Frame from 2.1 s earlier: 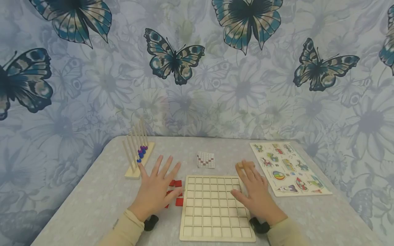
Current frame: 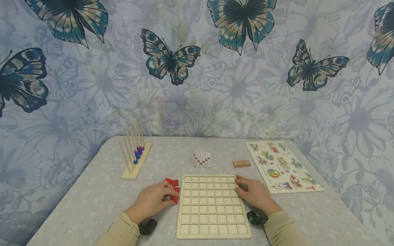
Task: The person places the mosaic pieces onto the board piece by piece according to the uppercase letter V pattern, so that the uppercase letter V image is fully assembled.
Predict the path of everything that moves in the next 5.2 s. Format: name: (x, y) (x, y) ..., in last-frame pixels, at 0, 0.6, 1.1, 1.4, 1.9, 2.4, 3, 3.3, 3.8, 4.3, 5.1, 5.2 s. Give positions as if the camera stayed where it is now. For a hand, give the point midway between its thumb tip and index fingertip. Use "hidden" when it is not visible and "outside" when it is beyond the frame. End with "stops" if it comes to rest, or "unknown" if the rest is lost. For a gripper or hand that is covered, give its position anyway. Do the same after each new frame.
red square mosaic tile: (175, 199) (176, 200) (182, 198) (198, 205) (212, 216) stops
left hand: (172, 200) (171, 197) (178, 196) (194, 201) (209, 212) (210, 213) (210, 214) (210, 215) (210, 215) (208, 210) (173, 191) (172, 191)

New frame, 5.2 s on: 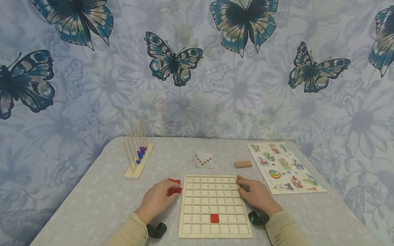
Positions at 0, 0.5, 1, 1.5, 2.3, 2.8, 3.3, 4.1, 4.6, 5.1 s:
red square mosaic tile: (177, 191) (178, 190) (178, 191) (177, 190) (177, 191) (178, 190) (187, 193) (204, 206) stops
left hand: (175, 191) (174, 190) (174, 190) (174, 191) (173, 189) (174, 189) (182, 190) (198, 204) (200, 205) (200, 206)

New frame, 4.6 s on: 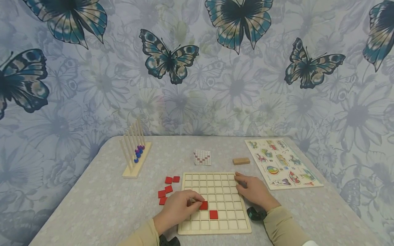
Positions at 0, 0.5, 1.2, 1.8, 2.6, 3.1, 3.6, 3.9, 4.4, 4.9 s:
red square mosaic tile: (169, 189) (169, 189) (169, 189) (169, 189) (169, 188) (170, 189) (170, 190) (171, 190) (180, 189) (195, 195)
left hand: (198, 202) (199, 203) (199, 206) (193, 197) (164, 191) (166, 191) (167, 190) (167, 189) (175, 188) (189, 192)

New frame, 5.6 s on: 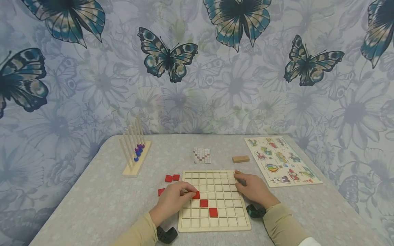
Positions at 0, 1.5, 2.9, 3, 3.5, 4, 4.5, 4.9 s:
left hand: (191, 193) (193, 194) (190, 188) (185, 183) (162, 174) (164, 177) stops

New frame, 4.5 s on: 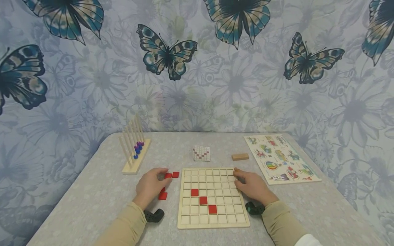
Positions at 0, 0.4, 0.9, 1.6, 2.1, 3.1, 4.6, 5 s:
red square mosaic tile: (169, 176) (168, 176) (168, 176) (179, 179) (186, 187) stops
left hand: (164, 175) (164, 175) (163, 174) (175, 178) (183, 187) (182, 187) (172, 175) (173, 179)

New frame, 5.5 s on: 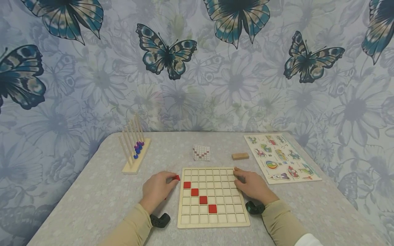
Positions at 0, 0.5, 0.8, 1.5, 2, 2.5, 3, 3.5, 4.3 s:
red square mosaic tile: (177, 178) (175, 178) (175, 178) (174, 180) (175, 181) (182, 183) (212, 195) (221, 198) (221, 200)
left hand: (173, 179) (172, 178) (171, 178) (170, 179) (170, 179) (177, 179) (206, 191) (217, 194) (217, 198)

